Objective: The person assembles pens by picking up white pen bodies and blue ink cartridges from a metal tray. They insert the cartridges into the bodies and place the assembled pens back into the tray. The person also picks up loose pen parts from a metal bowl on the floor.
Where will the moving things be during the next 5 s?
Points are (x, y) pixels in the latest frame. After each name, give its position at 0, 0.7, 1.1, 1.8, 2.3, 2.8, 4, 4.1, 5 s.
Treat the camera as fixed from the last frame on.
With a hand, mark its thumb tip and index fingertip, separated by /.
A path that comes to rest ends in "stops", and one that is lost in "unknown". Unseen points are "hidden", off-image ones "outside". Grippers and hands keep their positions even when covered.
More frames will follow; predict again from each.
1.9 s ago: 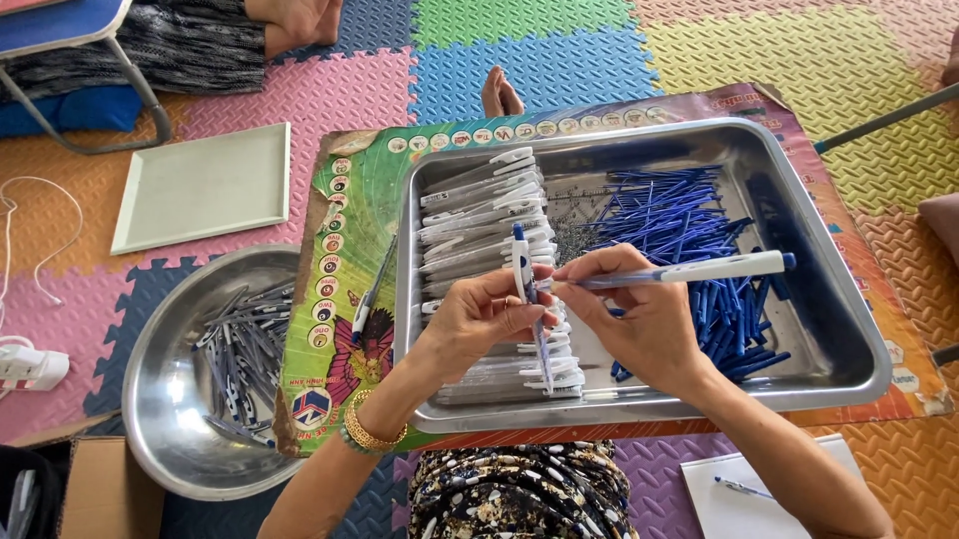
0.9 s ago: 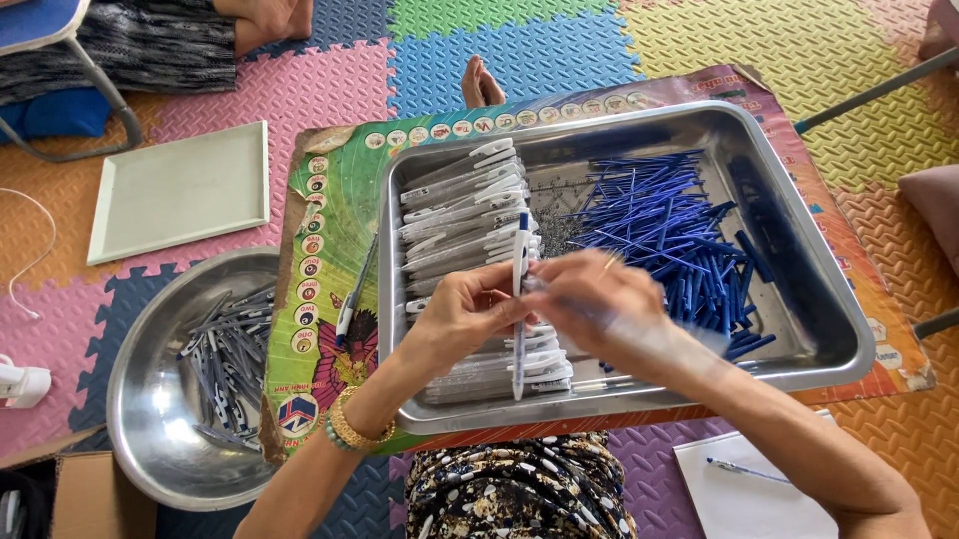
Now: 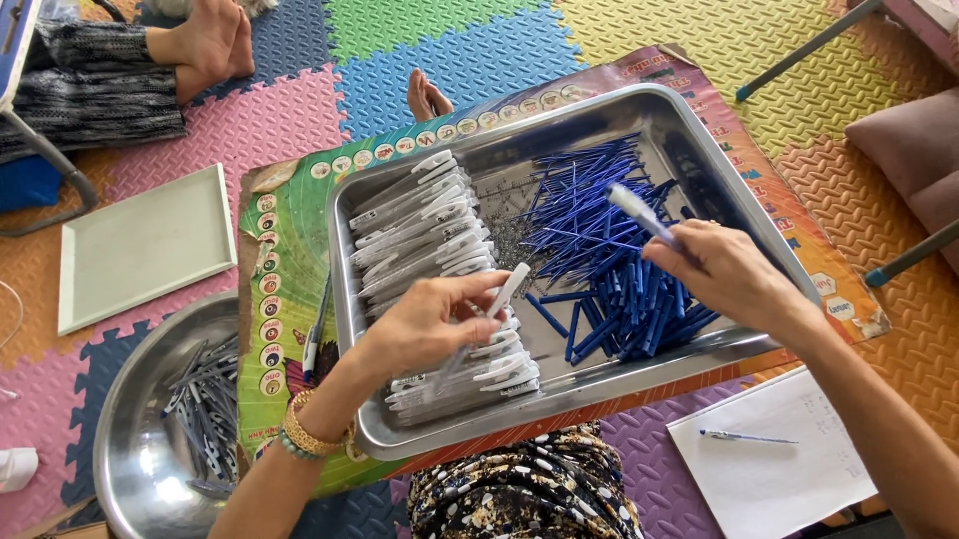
white and blue retractable pen: (653, 225) (629, 170) (709, 121) (650, 184) (638, 180) (649, 176) (511, 194) (516, 172) (568, 224)
clear pen with white clip: (479, 326) (487, 163) (432, 134) (454, 342) hidden hidden hidden hidden hidden
clear pen with white clip: (318, 326) (318, 326) (318, 326) (318, 326) (318, 326) (319, 309) (472, 298) (470, 286) (469, 289)
thin blue ink refill: hidden (568, 211) (592, 161) hidden hidden hidden hidden hidden hidden
left hand: (496, 331)/(511, 272) (530, 192)/(536, 187) (477, 144)/(479, 142) (452, 357)/(462, 344) (320, 295)/(319, 276) (324, 319)/(317, 302) (486, 297)/(479, 281) (482, 294)/(465, 256) (480, 289)/(479, 258)
right hand: (650, 256)/(670, 270) (579, 196)/(564, 220) (643, 153)/(633, 163) (641, 166)/(632, 164) (660, 186)/(638, 149) (655, 165)/(640, 148) (486, 227)/(471, 205) (500, 215)/(489, 229) (481, 266)/(486, 252)

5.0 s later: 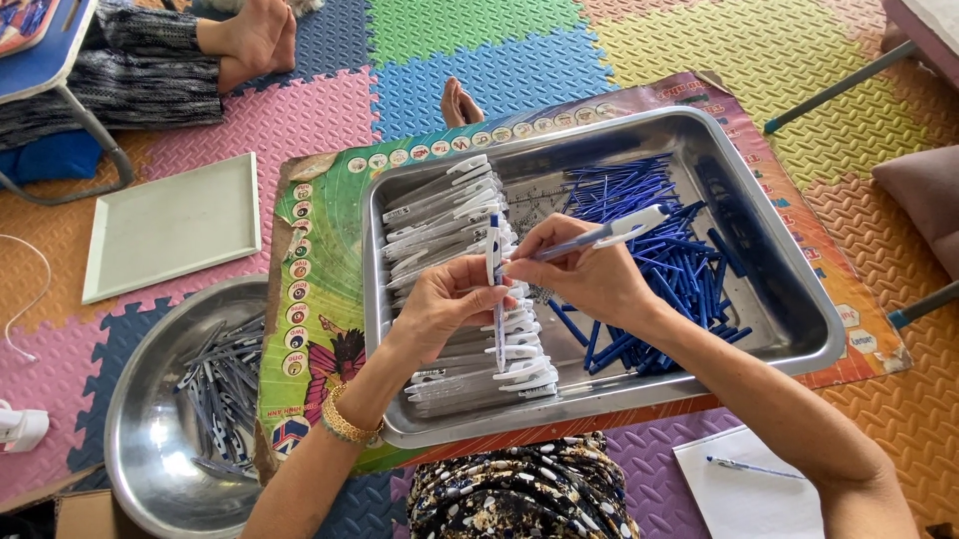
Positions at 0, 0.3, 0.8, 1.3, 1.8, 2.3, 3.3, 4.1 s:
white and blue retractable pen: (599, 237) (593, 234) (607, 220) (601, 209) (684, 90) (638, 212) (619, 195) (601, 216)
clear pen with white clip: (498, 292) (506, 288) (519, 285) (499, 290) (504, 325) (506, 272) (489, 202) (453, 342)
left hand: (508, 293)/(507, 264) (511, 290)/(506, 264) (523, 283)/(520, 256) (513, 284)/(516, 258) (517, 325)/(527, 285) (509, 273)/(535, 265) (483, 219)/(511, 215) (476, 354)/(481, 333)
right hand: (512, 270)/(517, 258) (519, 257)/(532, 246) (529, 247)/(543, 239) (552, 220)/(545, 224) (644, 135)/(631, 165) (621, 237)/(622, 241) (592, 241)/(570, 238) (603, 235)/(603, 224)

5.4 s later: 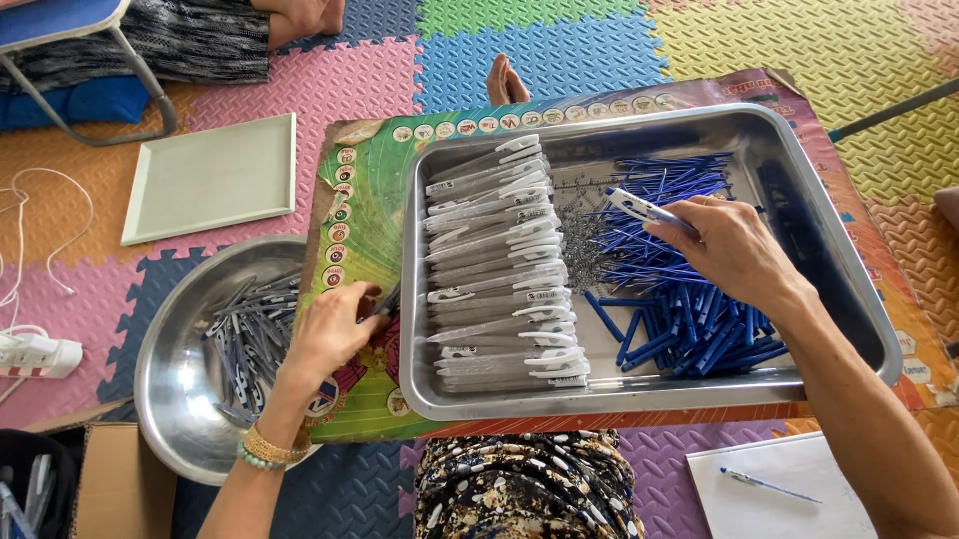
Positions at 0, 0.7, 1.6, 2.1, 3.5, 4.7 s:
white and blue retractable pen: (653, 214) (513, 252) (662, 227) (652, 240) (761, 74) (708, 179)
clear pen with white clip: (381, 307) (447, 229) (517, 272) (524, 275) (528, 274) (507, 276)
left hand: (385, 322)/(377, 290) (472, 244)/(492, 243) (532, 278)/(529, 227) (543, 280)/(539, 234) (530, 290)/(541, 252) (508, 285)/(525, 275)
right hand: (651, 230)/(669, 232) (507, 296)/(514, 332) (544, 256)/(554, 242) (533, 261)/(545, 250) (714, 123)/(706, 146) (721, 216)/(727, 219)

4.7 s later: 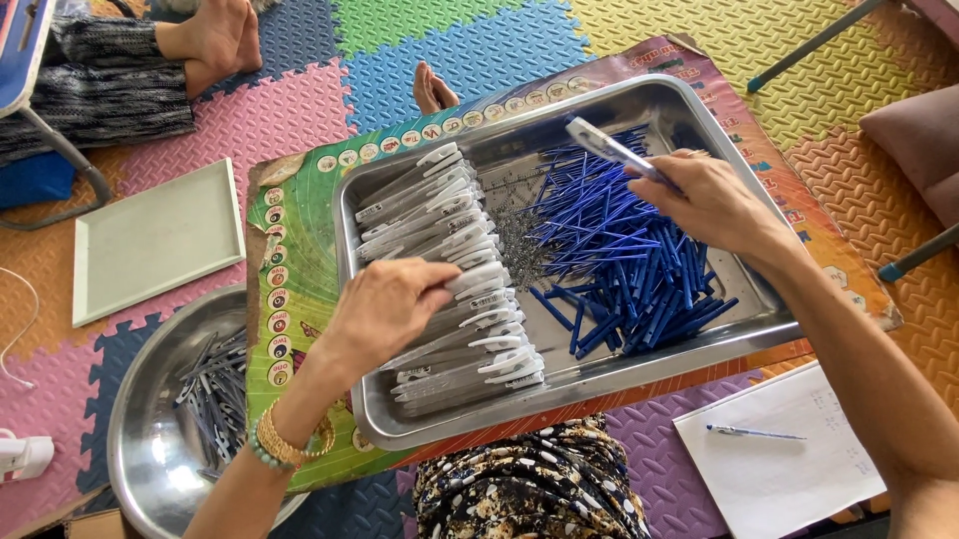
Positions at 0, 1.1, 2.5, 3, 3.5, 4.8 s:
white and blue retractable pen: (617, 154) (635, 127) (665, 91) (467, 274) (563, 150) (504, 334)
clear pen with white clip: (322, 349) (322, 349) (275, 325) (364, 277) (424, 256) (454, 260)
left hand: (444, 296)/(461, 282) (528, 251)/(527, 242) (273, 343)/(261, 324) (377, 269)/(342, 229) (435, 248)/(432, 203) (463, 252)/(464, 215)
right hand: (635, 188)/(644, 188) (632, 173)/(629, 167) (635, 149)/(631, 171) (423, 289)/(402, 268) (486, 208)/(475, 225) (459, 274)/(457, 276)

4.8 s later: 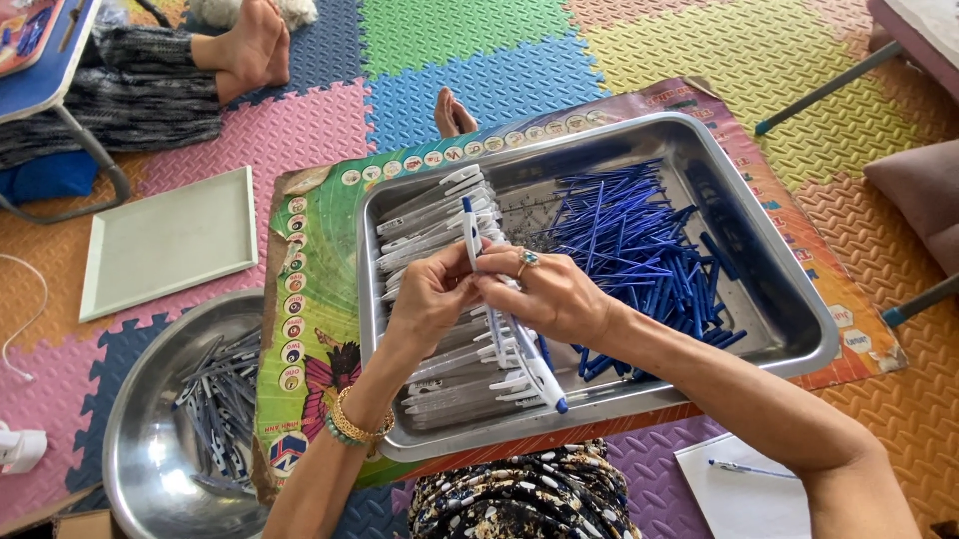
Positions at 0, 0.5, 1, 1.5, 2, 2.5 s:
white and blue retractable pen: (527, 352) (558, 204) (698, 69) (664, 225) (603, 184) (615, 159)
clear pen with white clip: (481, 277) (490, 313) (498, 346) (496, 305) (495, 216) (403, 208)
thin blue ink refill: hidden hidden hidden hidden (577, 239) (558, 208)
left hand: (489, 270)/(492, 235) (506, 310)/(521, 271) (511, 339)/(522, 288) (506, 314)/(524, 274) (539, 230)/(535, 232) (425, 222)/(444, 216)
right hand: (487, 291)/(484, 293) (515, 234)/(505, 237) (645, 122)/(631, 146) (650, 260)/(656, 264) (574, 208)/(548, 232) (597, 193)/(595, 212)

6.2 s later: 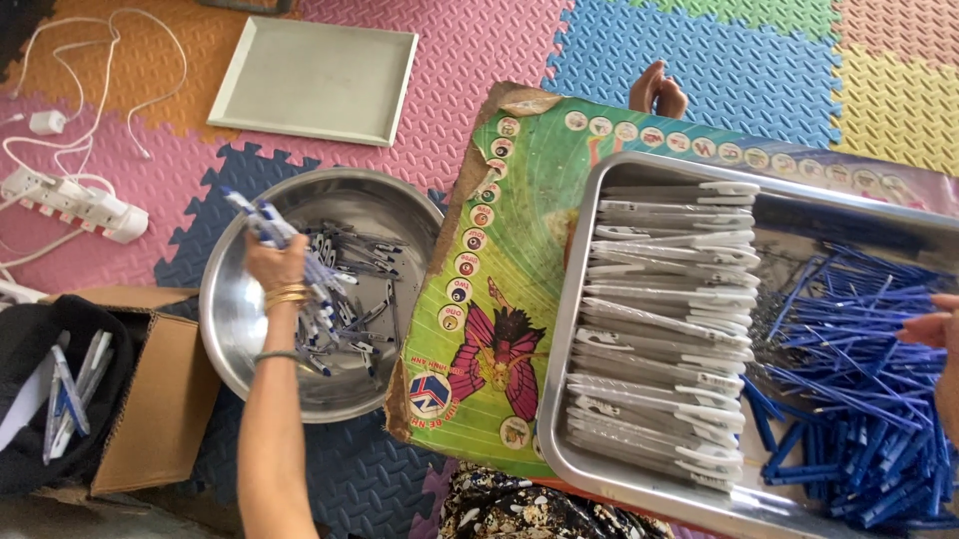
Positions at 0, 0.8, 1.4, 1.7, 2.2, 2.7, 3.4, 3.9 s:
white and blue retractable pen: hidden outside (825, 385) (795, 383) (799, 386) (801, 386) (825, 409) outside
bunch of white and blue pens: (297, 269) (544, 367) (628, 383) stops
clear pen with white clip: hidden hidden hidden hidden (478, 253) (453, 306) (625, 357) (764, 436)
left hand: (299, 232)/(274, 224) (548, 271)/(533, 266) (509, 268)/(493, 236) (492, 278)/(484, 241) (468, 290)/(458, 249) (457, 332)/(443, 289) (632, 369)/(621, 343) (745, 396)/(768, 379)
right hand: (954, 308)/(933, 295) outside/(953, 326) (907, 366)/(888, 348) (871, 365)/(853, 356) (876, 367)/(867, 354) (877, 365)/(870, 356) (825, 407)/(811, 364) (920, 371)/(870, 375)

